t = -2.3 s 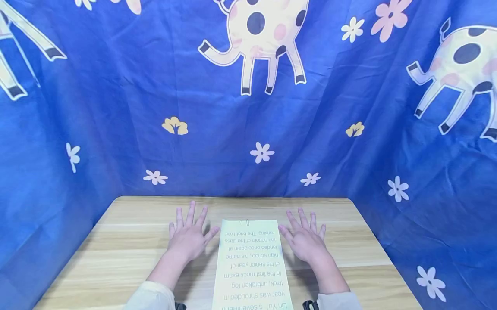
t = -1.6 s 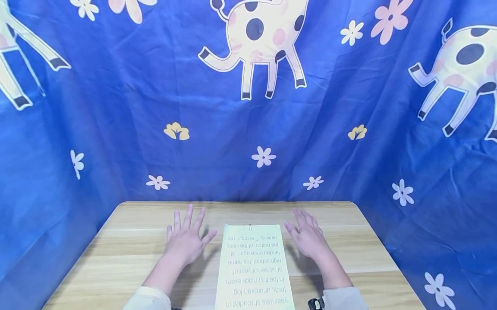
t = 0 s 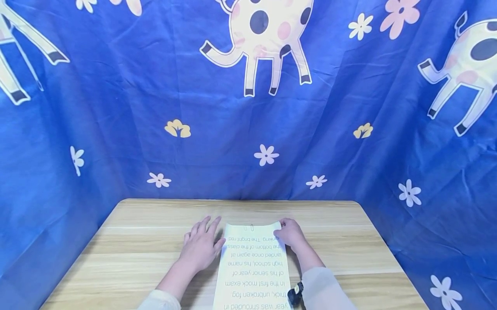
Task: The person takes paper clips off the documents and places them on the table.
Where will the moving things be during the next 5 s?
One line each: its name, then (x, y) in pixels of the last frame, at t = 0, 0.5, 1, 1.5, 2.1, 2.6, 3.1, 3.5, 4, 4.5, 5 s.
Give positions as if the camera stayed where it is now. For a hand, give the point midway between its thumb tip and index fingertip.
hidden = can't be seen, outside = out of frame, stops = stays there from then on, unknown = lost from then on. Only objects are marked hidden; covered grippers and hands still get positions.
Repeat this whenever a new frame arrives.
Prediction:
left hand: (208, 228) (210, 224) (220, 218) (232, 225) (232, 228) (233, 228) (232, 229) (232, 230) (233, 231) (231, 230) (224, 223)

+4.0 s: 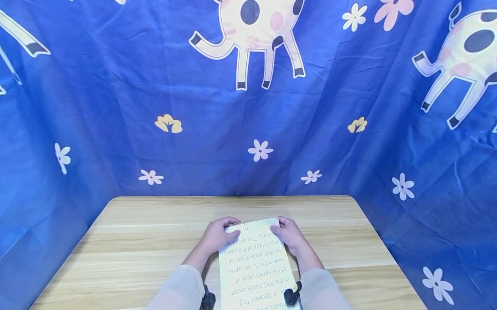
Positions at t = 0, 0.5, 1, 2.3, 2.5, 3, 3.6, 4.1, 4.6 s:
yellow paper clip: hidden hidden (232, 221) (199, 222) (196, 225) (194, 228) stops
left hand: (227, 228) (226, 227) (218, 220) (186, 223) (184, 226) (183, 230) (183, 229) (180, 227) (165, 210)

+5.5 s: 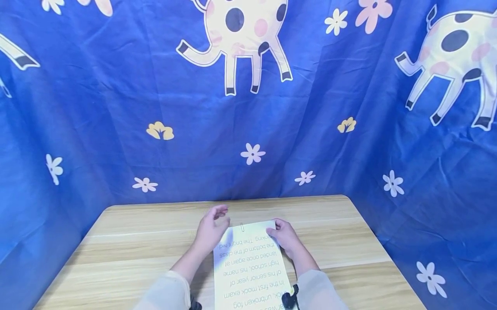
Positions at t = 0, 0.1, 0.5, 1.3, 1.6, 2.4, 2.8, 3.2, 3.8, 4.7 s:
red paper clip: (242, 228) (242, 228) (240, 227) (242, 228) (241, 228) (241, 228) (239, 226) (237, 224) (228, 222) (198, 233)
left hand: (214, 214) (220, 218) (227, 226) (230, 231) (230, 231) (230, 230) (229, 229) (225, 223) (215, 223) (185, 235)

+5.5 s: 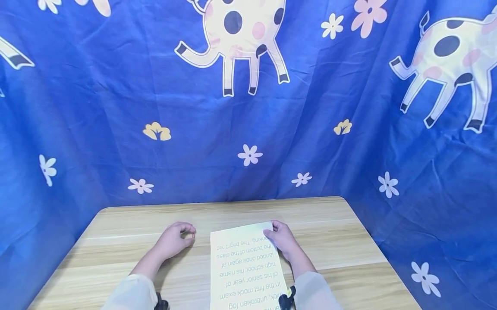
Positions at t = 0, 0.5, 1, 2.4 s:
left hand: (181, 238) (181, 238) (173, 230) (174, 240)

